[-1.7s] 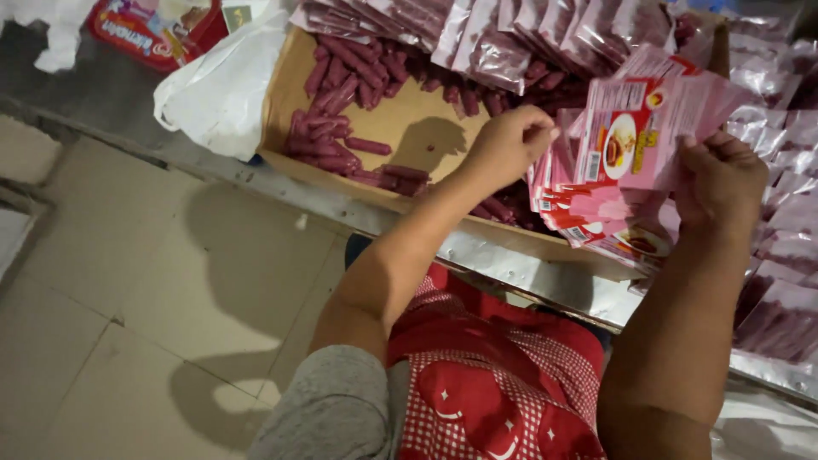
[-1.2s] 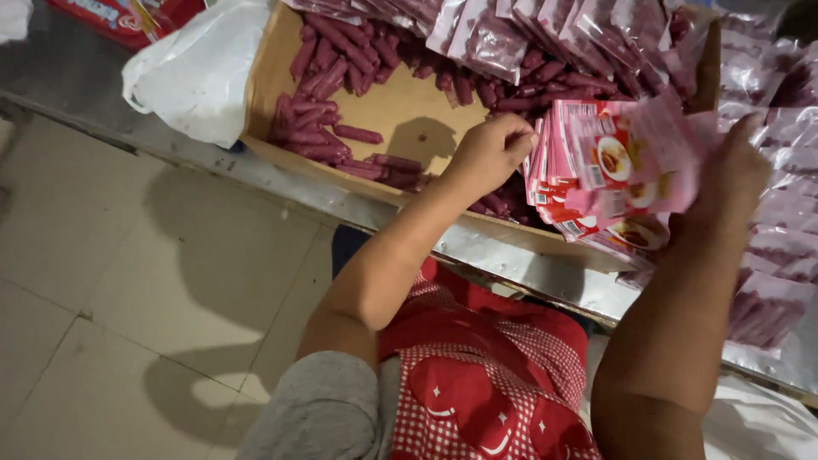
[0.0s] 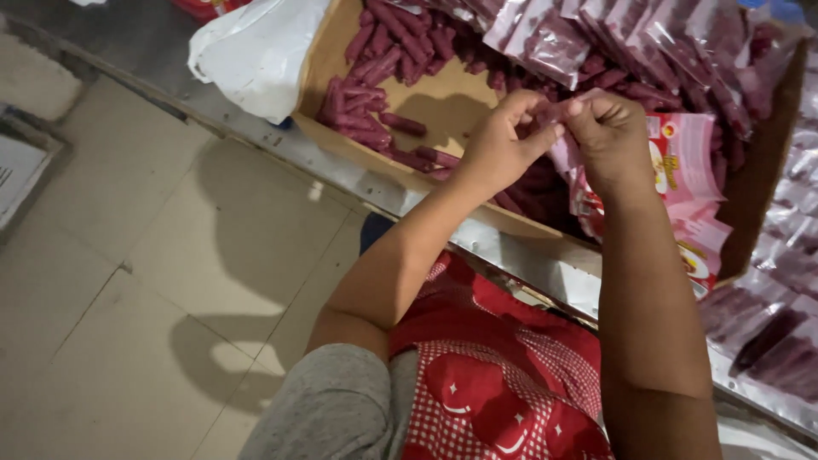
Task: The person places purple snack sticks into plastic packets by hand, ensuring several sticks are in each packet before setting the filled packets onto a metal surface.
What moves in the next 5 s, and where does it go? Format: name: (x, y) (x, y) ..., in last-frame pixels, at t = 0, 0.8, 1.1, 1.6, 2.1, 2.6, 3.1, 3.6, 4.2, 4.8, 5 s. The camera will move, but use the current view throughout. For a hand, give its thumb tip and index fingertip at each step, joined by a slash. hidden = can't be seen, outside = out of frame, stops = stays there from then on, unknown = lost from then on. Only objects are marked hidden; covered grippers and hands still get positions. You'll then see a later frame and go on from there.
pink and clear plastic packet: (565, 134) (582, 112) (546, 111) (535, 131) (536, 126) (531, 133) (540, 139) (531, 149) (533, 142) (524, 146) (525, 157)
handful of purple snack sticks: hidden hidden hidden (366, 115) (383, 117) (413, 86) (520, 141) (517, 157) (522, 160) (507, 165) (500, 148)
left hand: (563, 132)/(550, 108) (545, 99)/(541, 91) (515, 105)/(529, 91) (361, 135)/(352, 103) (380, 136)/(402, 94) (425, 76)/(445, 45) (542, 115)/(565, 121) (549, 133)/(553, 126) (548, 139)/(536, 146) (536, 160)/(526, 163) (534, 131)/(524, 135)
right hand: (568, 94)/(567, 121) (552, 105)/(563, 71) (567, 82)/(566, 70) (566, 96)/(567, 85) (568, 91)/(569, 82) (559, 97)/(558, 87) (547, 106)/(547, 90) (537, 114)/(534, 105) (530, 117)/(527, 109) (526, 115)/(520, 110) (523, 115)/(516, 111)

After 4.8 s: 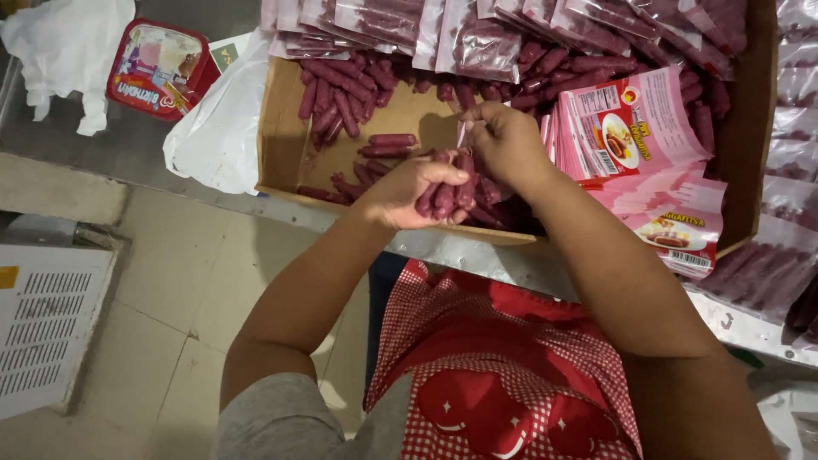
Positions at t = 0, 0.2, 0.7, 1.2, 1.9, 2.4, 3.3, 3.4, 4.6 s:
pink and clear plastic packet: (476, 153) (478, 163) (476, 146) (480, 141) (502, 125) (510, 123) (505, 118) (503, 118) (487, 79)
handful of purple snack sticks: (447, 185) (437, 170) (441, 158) (442, 146) (475, 119) (495, 102) (475, 104) (486, 111) hidden
left hand: (471, 174)/(465, 178) (462, 146)/(456, 151) (461, 169)/(460, 158) (455, 154)/(459, 133) (484, 100)/(472, 77) (513, 109)/(500, 93) (457, 115)/(448, 92) (489, 119)/(475, 90) (451, 128)/(454, 39)
right hand: (468, 124)/(461, 121) (464, 125)/(457, 122) (476, 110)/(465, 108) (485, 101)/(476, 100) (511, 83)/(501, 83) (522, 78)/(512, 79) (527, 76)/(519, 71) (524, 76)/(515, 71) (480, 135)/(479, 87)

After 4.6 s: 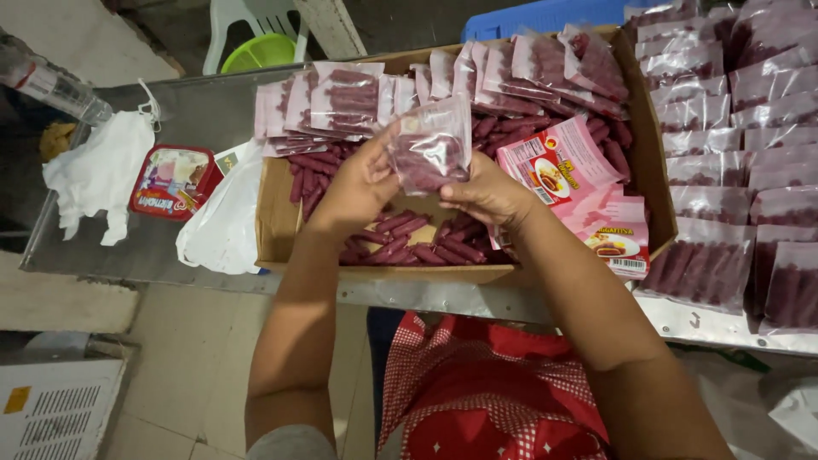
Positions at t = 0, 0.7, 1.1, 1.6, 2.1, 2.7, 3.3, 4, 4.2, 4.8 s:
pink and clear plastic packet: (431, 147) (444, 135) (446, 139) (445, 134) (442, 137) (441, 149) (440, 144) (443, 152) (440, 153) (426, 180)
left hand: (409, 186)/(399, 123) (411, 156)/(404, 118) (422, 143)/(419, 104) (401, 142)/(411, 106) (429, 164)/(418, 143) (402, 153)/(388, 123) (412, 157)/(399, 125) (410, 179)/(378, 131) (399, 144)/(376, 127) (415, 171)/(419, 178)
right hand: (434, 189)/(429, 154) (441, 173)/(442, 140) (457, 156)/(443, 136) (445, 155)/(443, 130) (451, 143)/(447, 130) (475, 123)/(436, 117) (457, 175)/(440, 129) (465, 131)/(443, 126) (464, 129)/(443, 132) (476, 120)/(472, 126)

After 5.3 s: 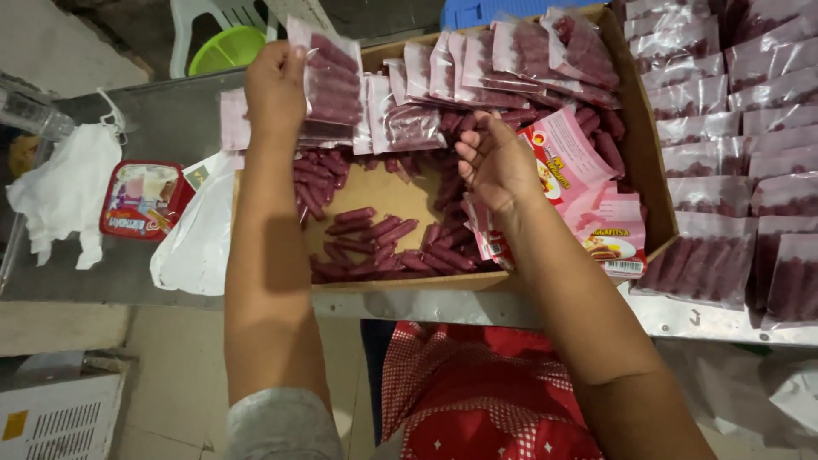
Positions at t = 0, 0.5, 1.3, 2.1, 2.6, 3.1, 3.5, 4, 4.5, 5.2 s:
pink and clear plastic packet: (326, 77) (339, 95) (338, 109) stops
pink and clear plastic packet: hidden hidden (564, 156) (564, 156) (564, 156) (564, 156) (543, 160) (553, 156) (477, 138) (400, 181)
left hand: (298, 48)/(308, 58) (370, 95)/(358, 70) (390, 139)/(375, 125) (414, 117)/(396, 115) (411, 125)/(391, 130) (406, 146)/(390, 136) (427, 162)/(423, 156) (432, 169)/(428, 157) (412, 143)/(415, 131) (399, 180)/(384, 192)
right hand: (495, 112)/(479, 116) (484, 119)/(475, 115) (478, 123)/(472, 117) (480, 124)/(475, 116) (487, 119)/(484, 118) (586, 105)/(594, 94) (577, 148)/(594, 152) (592, 154)/(594, 136) (513, 133)/(531, 137) (407, 172)/(416, 181)

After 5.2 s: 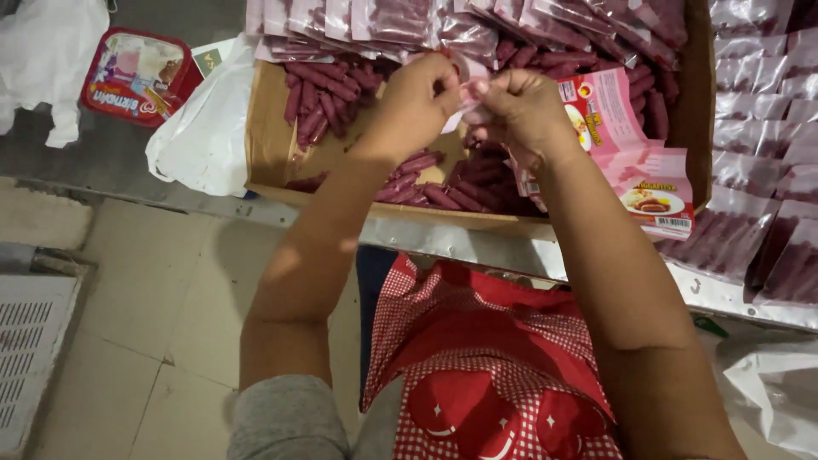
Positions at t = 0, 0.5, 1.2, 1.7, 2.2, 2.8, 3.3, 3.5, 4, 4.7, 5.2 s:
pink and clear plastic packet: (468, 92) (468, 62) (477, 105) (473, 104) (481, 108) (494, 96) (493, 96) (494, 95) (482, 104) (475, 121) (481, 119)
handful of purple snack sticks: hidden hidden hidden (400, 158) (393, 143) (401, 123) (448, 139) (446, 134) (450, 81) (462, 77) (466, 104)
left hand: (471, 89)/(453, 98) (479, 80)/(473, 76) (468, 109)/(462, 118) (450, 106)/(450, 84) (370, 171)/(396, 126) (398, 148)/(399, 119) (426, 157)/(429, 164) (437, 157)/(444, 147) (442, 124)/(445, 78) (474, 99)/(477, 95) (454, 128)/(458, 123)
right hand: (475, 85)/(484, 96) (484, 79)/(485, 65) (494, 72)/(487, 62) (504, 77)/(497, 68) (513, 77)/(508, 73) (532, 69)/(526, 64) (533, 71)/(526, 64) (533, 74)/(531, 58) (507, 78)/(500, 72) (489, 91)/(483, 87) (497, 80)/(488, 77)

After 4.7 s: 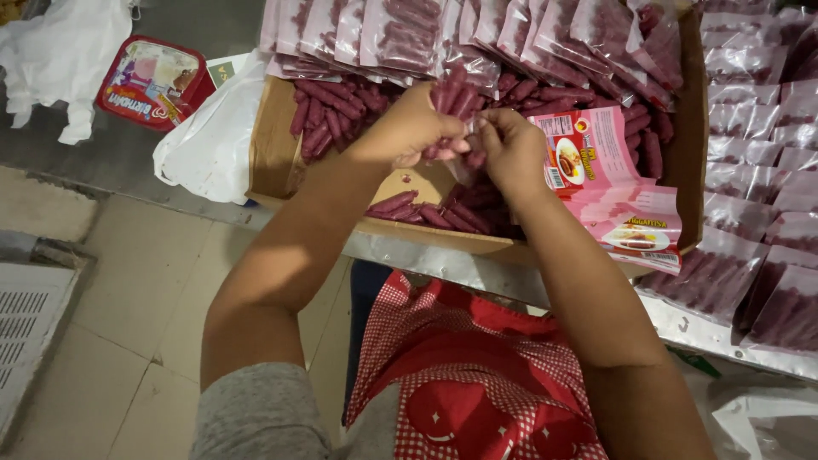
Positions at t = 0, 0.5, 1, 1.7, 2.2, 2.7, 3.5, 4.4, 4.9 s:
pink and clear plastic packet: (468, 151) (474, 150) (477, 143) (476, 144) (459, 135) (475, 97) (497, 89) (501, 93) (492, 96)
handful of purple snack sticks: (452, 112) (458, 136) (459, 126) (467, 134) hidden hidden hidden hidden hidden
left hand: (465, 131)/(469, 128) (447, 156)/(452, 152) (465, 137)/(461, 141) (471, 145)/(471, 127) (465, 128)/(467, 114) (467, 111)/(471, 53) (464, 99)/(467, 65) (461, 103)/(457, 103) (445, 59)/(445, 56)
right hand: (483, 124)/(477, 119) (490, 114)/(482, 110) (501, 107)/(491, 107) (485, 112)/(478, 109) (499, 96)/(512, 72) (498, 109)/(482, 101) (509, 108)/(495, 79) (507, 97)/(507, 75) (504, 101)/(506, 79)

